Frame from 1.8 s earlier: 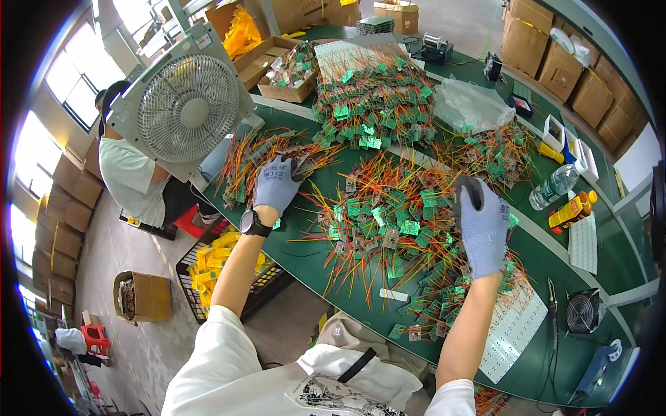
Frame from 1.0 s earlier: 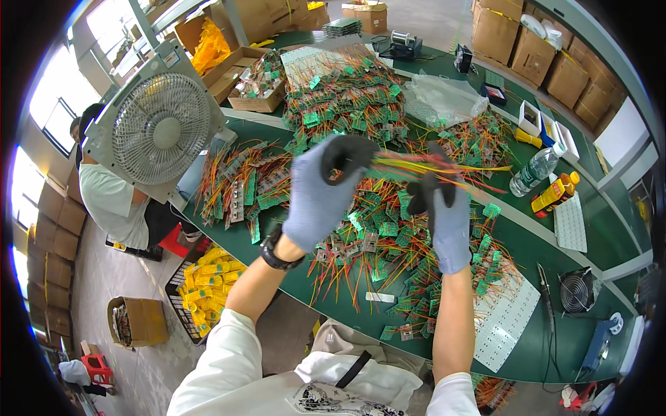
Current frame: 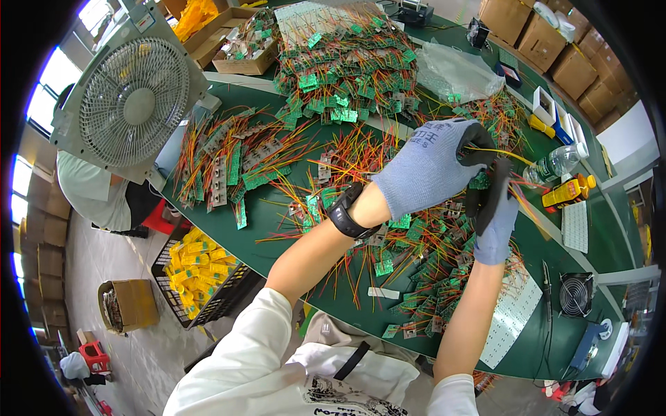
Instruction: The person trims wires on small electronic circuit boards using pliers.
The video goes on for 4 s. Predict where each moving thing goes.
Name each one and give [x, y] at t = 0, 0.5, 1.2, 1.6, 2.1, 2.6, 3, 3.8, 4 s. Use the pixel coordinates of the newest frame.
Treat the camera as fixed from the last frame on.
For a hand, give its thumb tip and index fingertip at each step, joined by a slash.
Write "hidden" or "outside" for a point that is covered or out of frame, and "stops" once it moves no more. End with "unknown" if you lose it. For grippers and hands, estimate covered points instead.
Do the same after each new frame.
green circuit board strip with red and yellow wires: [483, 172] [468, 156] [471, 156] [470, 165] [458, 155] [463, 138] [468, 151] [473, 157] [476, 156]
left hand: [477, 160]/[479, 144] [465, 151]/[460, 136] [469, 156]/[469, 141] [459, 157]/[451, 145] [451, 136]/[442, 128] [463, 144]/[461, 129] [469, 149]/[464, 138] [469, 161]/[473, 145] [470, 156]/[480, 140]
right hand: [495, 162]/[480, 165] [484, 158]/[457, 179] [491, 154]/[467, 182] [478, 167]/[472, 164] [461, 163]/[454, 177] [467, 165]/[466, 144] [468, 162]/[459, 157] [475, 171]/[477, 155] [475, 169]/[478, 151]

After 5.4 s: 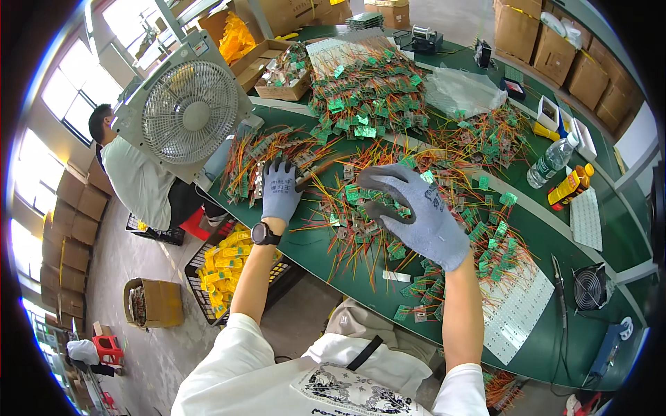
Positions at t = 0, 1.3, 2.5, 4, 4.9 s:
green circuit board strip with red and yellow wires: [286, 166] [414, 170] [413, 159] [398, 148] hidden
green circuit board strip with red and yellow wires: hidden [290, 180] [290, 180] [290, 180] [295, 167]
left hand: [301, 184]/[293, 166] [415, 169]/[415, 164] [403, 159]/[405, 150] [387, 153]/[391, 149] [301, 175]/[293, 161]
right hand: [373, 213]/[369, 182] [430, 160]/[432, 176] [427, 145]/[424, 151] [409, 145]/[407, 145] [401, 153]/[404, 147]

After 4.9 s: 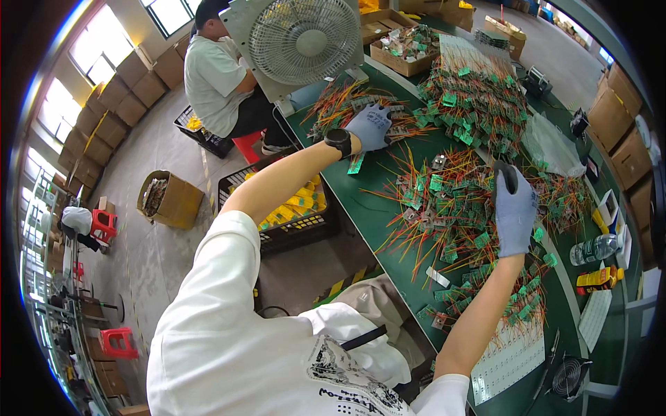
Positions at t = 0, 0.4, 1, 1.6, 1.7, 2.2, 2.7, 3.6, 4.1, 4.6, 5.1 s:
green circuit board strip with red and yellow wires: [389, 133] [392, 129] [400, 118] [491, 168] [492, 162] [496, 170] [497, 172] [495, 170] [500, 170] [493, 165] hidden
left hand: [387, 143]/[385, 127] [386, 138]/[384, 130] [406, 117]/[401, 111] [484, 169]/[489, 137] [489, 166]/[488, 143] [495, 173]/[491, 165] [487, 165]/[493, 158] [488, 171]/[497, 165] [491, 173]/[496, 161] [484, 168]/[487, 158] [386, 158]/[384, 146]
right hand: [500, 171]/[502, 168] [495, 173]/[497, 170] [474, 171]/[476, 169] [516, 175]/[510, 172] [513, 178]/[515, 177] [506, 182]/[517, 184] [512, 188]/[515, 187] [499, 176]/[504, 174] [510, 183]/[513, 179] [502, 179]/[510, 181] [500, 171]/[504, 171]

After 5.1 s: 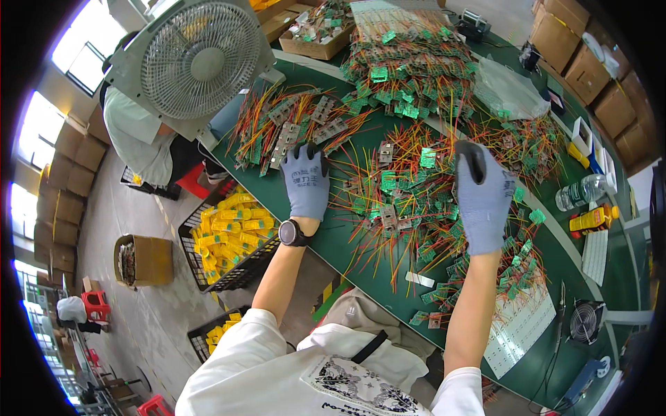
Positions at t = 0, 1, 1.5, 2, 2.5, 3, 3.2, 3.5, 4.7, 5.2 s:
green circuit board strip with red and yellow wires: [321, 152] [432, 158] [421, 157] [414, 157] [420, 153] [458, 142] [464, 138] [415, 152] hidden hidden
green circuit board strip with red and yellow wires: hidden hidden hidden hidden hidden hidden [268, 145] [261, 139] [392, 152] [395, 148]
left hand: [325, 164]/[318, 151] [426, 161]/[430, 148] [417, 164]/[423, 148] [404, 154]/[407, 149] [409, 157]/[413, 144] [299, 157]/[282, 138] [282, 155]/[272, 143] [261, 151]/[254, 137] [398, 154]/[396, 141] [396, 150]/[397, 141]
right hand: [460, 151]/[464, 148] [445, 156]/[455, 144] [431, 158]/[434, 161] [434, 150]/[449, 154] [421, 154]/[423, 148] [444, 147]/[464, 148] [451, 145]/[466, 143] [412, 169]/[422, 149] [419, 151]/[435, 149] [417, 155]/[422, 158]

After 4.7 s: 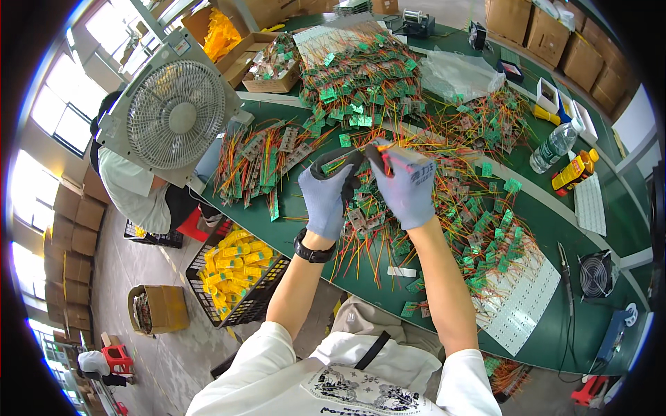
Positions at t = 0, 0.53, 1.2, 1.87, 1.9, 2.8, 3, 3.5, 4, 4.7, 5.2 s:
green circuit board strip with red and yellow wires: [343, 161] [345, 157] [353, 147] [362, 149] [366, 146] hidden hidden hidden hidden hidden hidden
green circuit board strip with red and yellow wires: hidden hidden hidden hidden hidden [251, 165] [328, 184] [340, 180] [347, 172] [351, 165] [354, 164]
left hand: [349, 162]/[347, 151] [346, 159]/[348, 151] [352, 151]/[357, 144] [358, 163]/[355, 147] [358, 165]/[354, 147] [254, 181]/[243, 165] [319, 210]/[308, 187] [327, 198]/[328, 181] [337, 187]/[338, 174] [346, 177]/[345, 164] [346, 178]/[345, 163]
right hand: [364, 154]/[380, 148] [365, 158]/[373, 159] [367, 158]/[382, 165] [368, 157]/[377, 146] [369, 157]/[380, 146] [358, 166]/[367, 159] [349, 172]/[351, 168] [340, 194]/[352, 180] [346, 175]/[362, 165] [353, 172]/[370, 170] [361, 163]/[379, 146]

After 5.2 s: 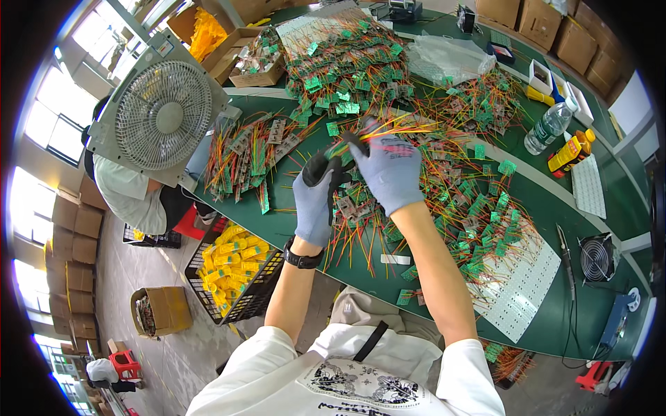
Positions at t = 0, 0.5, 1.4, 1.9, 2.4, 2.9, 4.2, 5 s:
green circuit board strip with red and yellow wires: [341, 151] [344, 137] [326, 146] [338, 149] [336, 150] [332, 151] hidden hidden
left hand: [333, 166]/[332, 150] [329, 153]/[329, 139] [311, 153]/[310, 145] [322, 156]/[327, 152] [317, 155]/[320, 152] [311, 152]/[316, 149] [284, 203]/[264, 188] [272, 234]/[269, 223]
right hand: [348, 149]/[366, 131] [359, 144]/[368, 135] [348, 148]/[358, 142] [349, 138]/[357, 136] [349, 140]/[355, 137] [356, 140]/[365, 131] [370, 127]/[385, 115] [311, 166]/[313, 191]

